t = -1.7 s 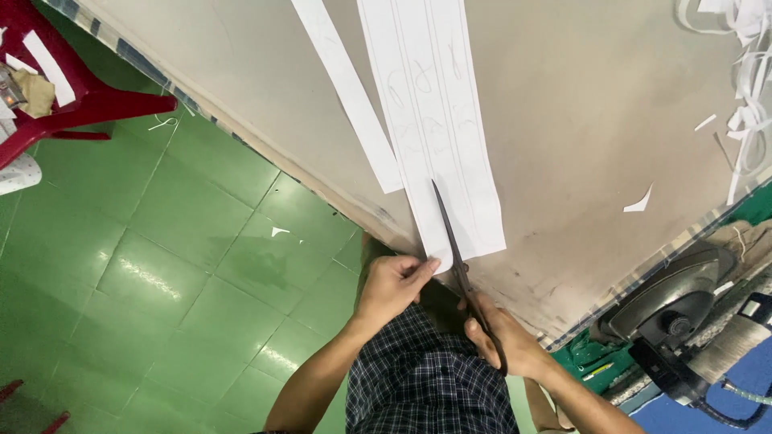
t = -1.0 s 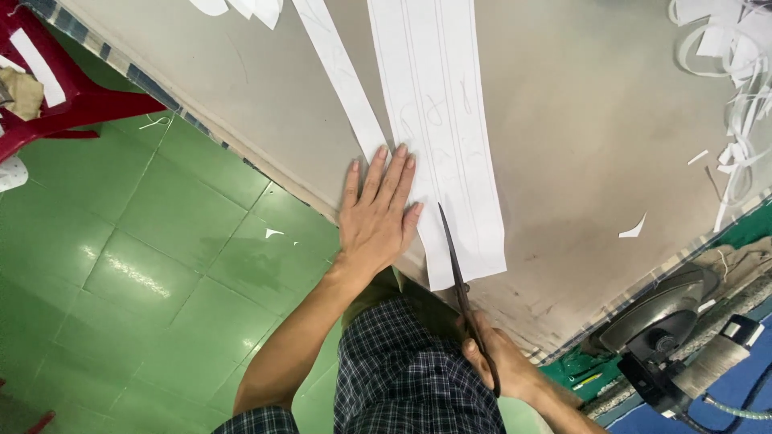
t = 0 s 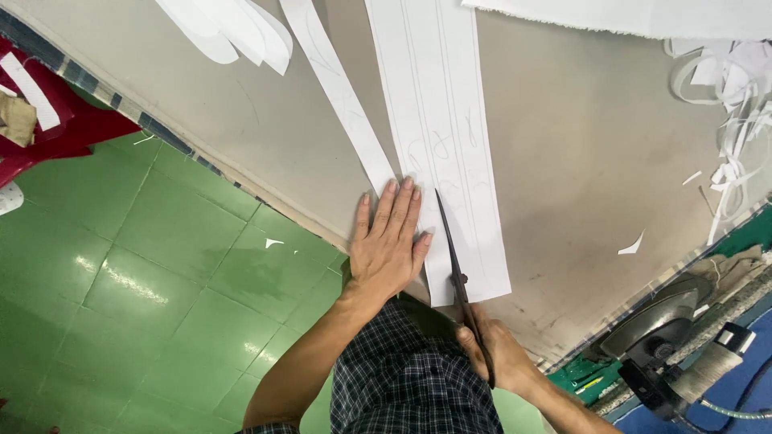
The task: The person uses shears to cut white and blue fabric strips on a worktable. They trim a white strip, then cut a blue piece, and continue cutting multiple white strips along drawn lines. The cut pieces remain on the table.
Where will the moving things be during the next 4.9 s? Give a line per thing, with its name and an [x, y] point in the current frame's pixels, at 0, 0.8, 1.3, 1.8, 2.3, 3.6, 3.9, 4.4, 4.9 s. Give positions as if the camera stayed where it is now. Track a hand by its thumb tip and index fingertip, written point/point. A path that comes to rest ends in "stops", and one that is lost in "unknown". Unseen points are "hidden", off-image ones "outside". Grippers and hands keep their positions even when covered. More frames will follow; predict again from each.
large black tailor's shears: [458, 281] [447, 242] [440, 212] [437, 204] [441, 203] [422, 109] [421, 103] [429, 102] [442, 91]
left hand: [433, 233]/[419, 187] [409, 153]/[398, 99] [403, 149]/[389, 95] [394, 65]/outside [390, 48]/outside [392, 35]/outside [392, 32]/outside stops
right hand: [458, 330]/[451, 313] [443, 292]/[444, 298] [439, 265]/[434, 265] [433, 253]/[430, 257] [439, 256]/[436, 255] [412, 158]/[420, 177] [410, 151]/[417, 163] [422, 145]/[433, 168] [447, 137]/[444, 158]

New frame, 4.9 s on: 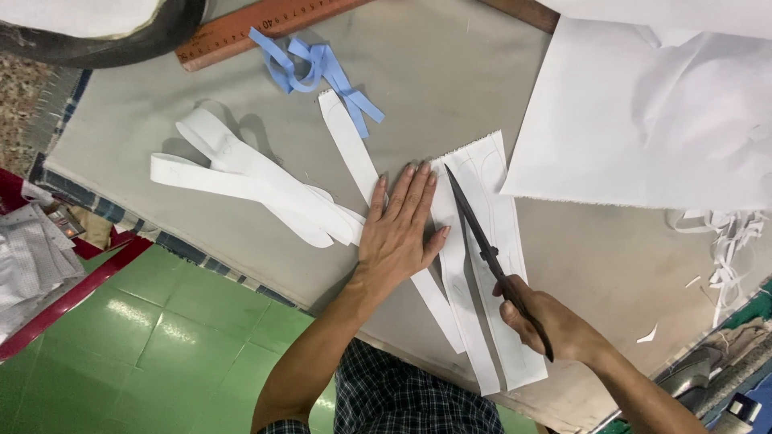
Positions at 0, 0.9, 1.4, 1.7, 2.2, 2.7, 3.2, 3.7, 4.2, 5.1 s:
large black tailor's shears: [489, 254] [604, 366] [594, 433] outside outside outside [684, 416] [472, 356] [527, 339] [578, 412]
narrow white fabric strip: [455, 280] [496, 406] outside outside outside outside outside outside outside outside
left hand: [449, 225]/[435, 173] [515, 430]/[527, 420] outside outside outside outside [423, 350]/[409, 331] outside/[451, 428] [422, 202]/[413, 182] [516, 397]/[509, 358]
right hand: [500, 304]/[493, 302] [551, 410]/[566, 384] outside outside outside outside [595, 403]/[626, 407] [423, 417]/[454, 387] [501, 368]/[531, 361] outside

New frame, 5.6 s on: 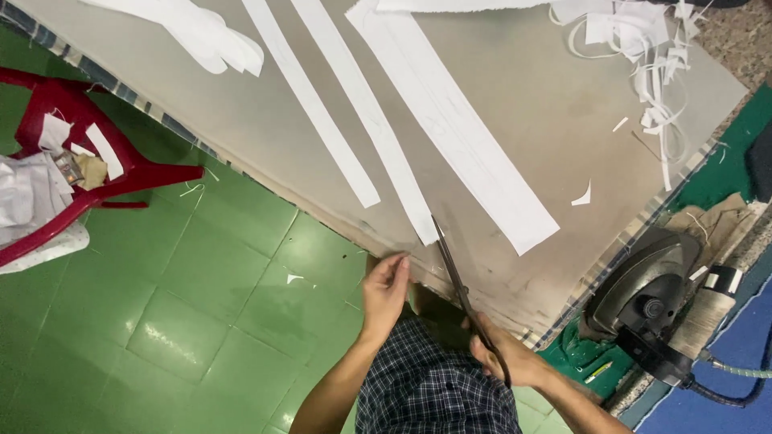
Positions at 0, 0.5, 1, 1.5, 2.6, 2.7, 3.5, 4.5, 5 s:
large black tailor's shears: [463, 294] [460, 319] [456, 312] [459, 311] [451, 282] [451, 282] [447, 279] [437, 247] [424, 219]
narrow white fabric strip: [373, 119] [370, 145] [377, 151] [383, 159] [389, 161] [387, 157] [383, 142] [375, 129] [365, 110]
left hand: [407, 266]/[408, 254] [421, 256]/[427, 258] [422, 256]/[428, 261] [422, 255]/[429, 261] [425, 260]/[429, 269] [406, 249]/[405, 255] [402, 198]/[392, 163] [399, 195]/[387, 160] [381, 171]/[366, 137]
right hand: [467, 341]/[459, 331] [457, 363]/[454, 356] [452, 354]/[447, 337] [457, 350]/[454, 342] [453, 324]/[450, 322] [452, 323]/[450, 324] [445, 316]/[450, 322] [431, 282]/[439, 288] [422, 254]/[429, 262]

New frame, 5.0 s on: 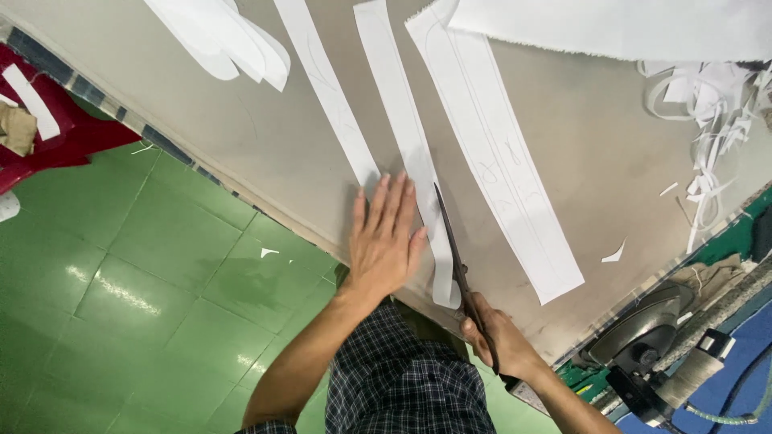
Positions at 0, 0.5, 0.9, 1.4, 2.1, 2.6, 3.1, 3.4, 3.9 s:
large black tailor's shears: [460, 272] [458, 267] [457, 255] [447, 224] [439, 195] [436, 188] [435, 174] [428, 147] [428, 134]
narrow white fabric strip: [414, 151] [417, 148] [418, 147] [414, 147] [406, 133] [405, 122] [402, 115] stops
left hand: [426, 228]/[411, 183] [419, 172]/[407, 122] [419, 168]/[407, 119] [418, 170]/[406, 120] [385, 81]/[379, 24] [385, 73]/[385, 19] [385, 71]/[378, 11] stops
right hand: [461, 320]/[459, 317] [456, 315]/[458, 314] [457, 304]/[459, 305] [443, 272]/[450, 276] [438, 246]/[436, 247] [431, 235]/[438, 245] [431, 219]/[432, 227] [419, 191]/[429, 206] [428, 180]/[427, 192]

